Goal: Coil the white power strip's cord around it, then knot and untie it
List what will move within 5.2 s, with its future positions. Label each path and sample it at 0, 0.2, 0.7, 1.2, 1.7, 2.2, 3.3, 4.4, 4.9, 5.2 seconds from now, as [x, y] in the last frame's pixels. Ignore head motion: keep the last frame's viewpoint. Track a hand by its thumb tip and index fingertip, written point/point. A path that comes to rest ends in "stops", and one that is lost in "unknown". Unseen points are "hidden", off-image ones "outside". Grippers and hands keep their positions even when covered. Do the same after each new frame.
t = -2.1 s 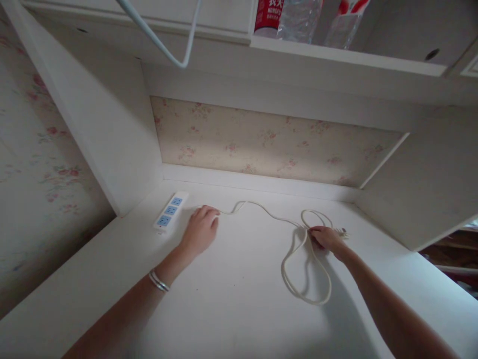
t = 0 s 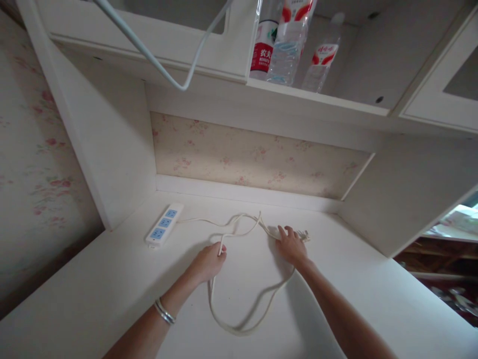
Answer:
white power strip with blue sockets: [164, 224] [164, 224] [164, 224] [164, 224] [164, 224] [165, 227] [143, 236] stops
white power cord with plug: [246, 259] [245, 256] [244, 252] [238, 242] [248, 244] [251, 231] [252, 241] [283, 244] [285, 242] [287, 240]
left hand: [223, 251]/[225, 252] [217, 243]/[214, 235] [237, 257]/[240, 254] [264, 228]/[265, 231] [244, 219]/[242, 225] unknown
right hand: [280, 240]/[279, 229] [279, 236]/[278, 238] [272, 227]/[270, 231] [263, 218]/[259, 223] [286, 219]/[287, 228] [330, 223]/[334, 233] [238, 199]/[230, 201] [356, 226]/[354, 231] [312, 228]/[309, 228] [285, 204]/[291, 220]

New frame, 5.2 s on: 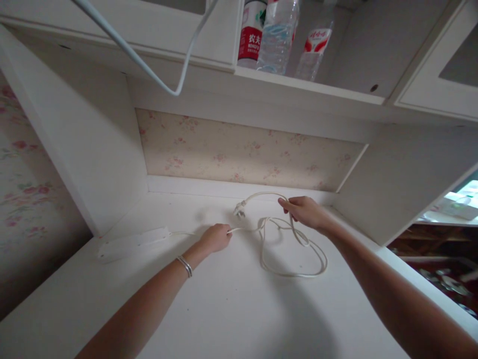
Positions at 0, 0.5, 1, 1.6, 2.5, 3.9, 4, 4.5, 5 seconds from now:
white power strip with blue sockets: [134, 243] [137, 244] [145, 244] [145, 246] [145, 246] [145, 246] [145, 246] [122, 244] [118, 245]
white power cord with plug: [284, 237] [263, 246] [253, 249] [253, 256] [255, 260] [252, 263] [250, 263] [284, 245] [294, 258]
left hand: [233, 235]/[230, 237] [231, 225]/[232, 235] [241, 230]/[240, 237] [235, 226]/[239, 230] [231, 244]/[241, 221] [225, 226]/[229, 219] [226, 227]/[229, 222] [208, 226]/[203, 237] [205, 218]/[202, 228]
right hand: [280, 201]/[287, 216] [252, 204]/[256, 215] [239, 210]/[239, 204] [242, 213]/[240, 218] [247, 208]/[245, 212] [255, 243]/[252, 243] [259, 234]/[255, 233] [339, 209]/[341, 212] [316, 198]/[309, 200]

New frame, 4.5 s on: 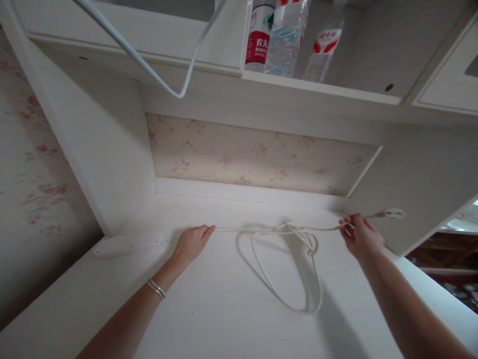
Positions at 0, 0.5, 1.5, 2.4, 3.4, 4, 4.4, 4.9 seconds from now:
white power strip with blue sockets: [130, 244] [126, 246] [173, 247] [146, 237] stops
white power cord with plug: [291, 251] [302, 266] [237, 268] [243, 251] [264, 253] [251, 233] [245, 224] [250, 223]
left hand: [213, 229]/[208, 239] [210, 220]/[208, 231] [245, 227]/[245, 227] [231, 222]/[233, 233] [248, 285]/[251, 255] [235, 232]/[236, 233] [232, 228]/[233, 228] [236, 229]/[235, 232]
right hand: [351, 215]/[353, 218] [325, 203]/[318, 205] [244, 210]/[242, 213] [297, 203]/[288, 210] [329, 209]/[323, 215] [318, 226]/[323, 228] [274, 239]/[280, 248] [265, 221]/[265, 230]

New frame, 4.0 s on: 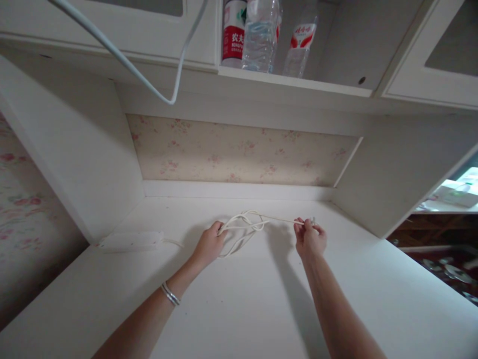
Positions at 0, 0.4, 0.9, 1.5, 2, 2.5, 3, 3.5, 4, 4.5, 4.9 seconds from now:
white power strip with blue sockets: [131, 240] [131, 240] [131, 240] [131, 240] [131, 240] [131, 240] [160, 250] [185, 260] [209, 267] [166, 306] [168, 303]
white power cord with plug: [243, 229] [236, 220] [240, 219] [241, 221] [239, 219] [220, 225] [211, 193] [212, 210] [209, 207] [206, 203] [218, 196]
left hand: [226, 229]/[228, 230] [223, 226]/[224, 225] [226, 226]/[226, 230] [226, 230]/[228, 230] [237, 241]/[236, 231] unknown
right hand: [306, 217]/[310, 218] [266, 233]/[271, 241] [255, 216]/[255, 225] [253, 222]/[254, 228] [237, 226]/[235, 227] [231, 227]/[229, 232] [206, 229]/[204, 231] [243, 217]/[243, 227] [251, 214]/[253, 224] [221, 222]/[222, 219] [226, 204]/[220, 192]

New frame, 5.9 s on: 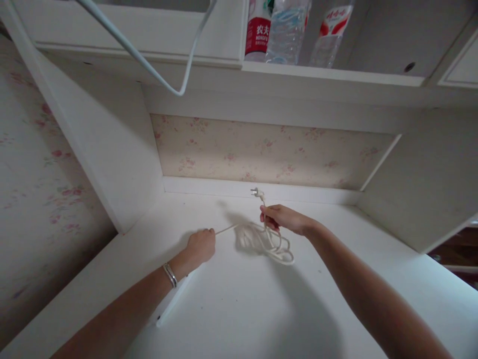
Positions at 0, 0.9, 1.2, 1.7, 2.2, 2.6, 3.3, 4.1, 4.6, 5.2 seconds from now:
white power strip with blue sockets: [176, 291] [185, 284] [185, 284] [185, 284] [185, 284] [184, 249] [183, 212] [175, 221] [168, 221] [165, 218]
white power cord with plug: [263, 239] [238, 241] [238, 243] [233, 236] [232, 245] [228, 256] [244, 230] [233, 226] [226, 207] [214, 201]
left hand: [209, 241]/[213, 240] [230, 222]/[232, 223] [230, 222]/[233, 210] [224, 221]/[227, 208] [223, 221]/[224, 216] [226, 223]/[224, 223] [211, 217]/[205, 216] [167, 226]/[189, 219] [174, 226]/[170, 221] [176, 217]/[166, 213]
right hand: [261, 207]/[264, 225] [231, 205]/[232, 215] [237, 208]/[236, 207] [232, 226]/[228, 221] [232, 222]/[239, 212] [233, 224]/[242, 234] [271, 229]/[273, 235] [243, 246]/[239, 225] [229, 224]/[220, 212] [219, 247]/[215, 239]

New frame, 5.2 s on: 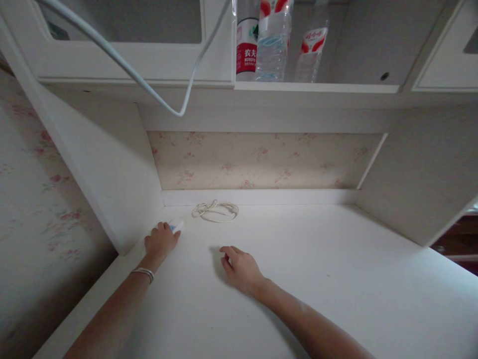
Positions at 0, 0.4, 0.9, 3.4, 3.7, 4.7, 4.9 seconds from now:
left hand: [178, 231]/[167, 228] [216, 249]/[216, 255] [245, 274]/[251, 271] unknown
right hand: [225, 260]/[220, 252] [230, 279]/[234, 290] [234, 290]/[225, 277] [232, 287]/[223, 281] stops

